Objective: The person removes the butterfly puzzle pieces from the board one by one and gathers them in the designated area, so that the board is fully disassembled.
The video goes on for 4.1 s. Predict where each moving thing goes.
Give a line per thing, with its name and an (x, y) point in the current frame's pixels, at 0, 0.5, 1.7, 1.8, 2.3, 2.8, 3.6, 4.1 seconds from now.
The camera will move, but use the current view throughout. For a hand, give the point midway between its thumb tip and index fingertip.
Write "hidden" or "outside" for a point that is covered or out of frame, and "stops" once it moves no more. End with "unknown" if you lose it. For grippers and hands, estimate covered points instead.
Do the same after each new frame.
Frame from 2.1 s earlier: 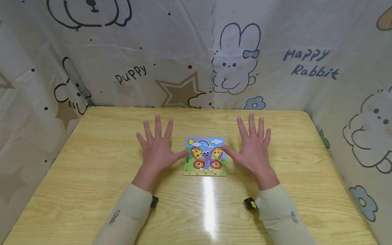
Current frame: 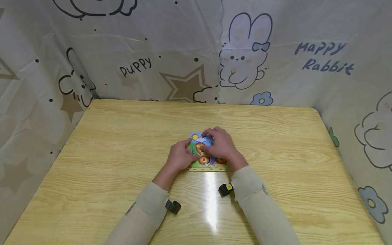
sun and wing puzzle piece: (198, 140) (198, 140) (198, 139) (198, 139) (199, 138) (198, 138) (202, 139) (206, 137)

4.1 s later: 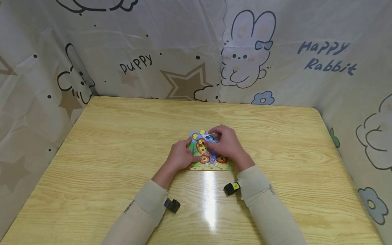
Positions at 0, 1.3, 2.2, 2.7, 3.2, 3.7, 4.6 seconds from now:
sun and wing puzzle piece: (206, 136) (227, 132) (240, 134) stops
right hand: (206, 138) (228, 135) (242, 136) (243, 136) (243, 135) (243, 134) (235, 134)

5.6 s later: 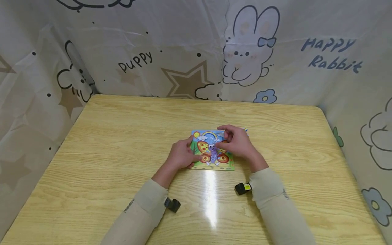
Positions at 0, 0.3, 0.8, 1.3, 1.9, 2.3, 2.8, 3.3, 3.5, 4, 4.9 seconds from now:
rainbow puzzle piece: (211, 137) (211, 137) (210, 137) (210, 138) (210, 138) (211, 138) (217, 140) (226, 141) (229, 142) (239, 142) (254, 138)
right hand: (215, 137) (213, 138) (214, 139) (214, 140) (215, 140) (216, 140) (223, 142) (231, 144) (234, 144) (243, 144) (258, 140)

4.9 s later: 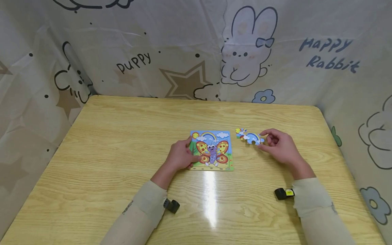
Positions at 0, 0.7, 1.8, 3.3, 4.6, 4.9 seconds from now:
right hand: (257, 140) (260, 136) (260, 134) (245, 137) (223, 139) (222, 140)

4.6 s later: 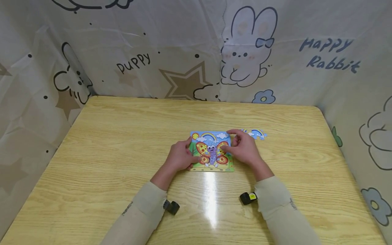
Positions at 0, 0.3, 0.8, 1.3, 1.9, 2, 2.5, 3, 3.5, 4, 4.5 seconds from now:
cloud and wing puzzle piece: (222, 139) (222, 139) (222, 138) (222, 139) (222, 139) (222, 139) (223, 139) (225, 140) (226, 140) (228, 140) (232, 141)
right hand: (223, 140) (222, 141) (222, 142) (223, 141) (222, 141) (222, 141) (225, 140) (226, 141) (227, 141) (228, 141) (233, 142)

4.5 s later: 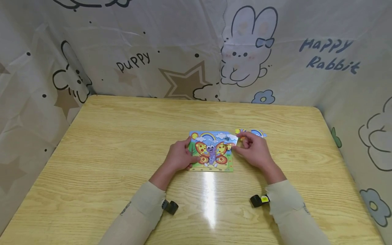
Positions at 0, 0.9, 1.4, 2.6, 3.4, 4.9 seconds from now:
cloud and wing puzzle piece: (232, 141) (250, 145) (262, 144) (274, 136) stops
right hand: (233, 142) (251, 146) (263, 145) (274, 136) (274, 136) (261, 139)

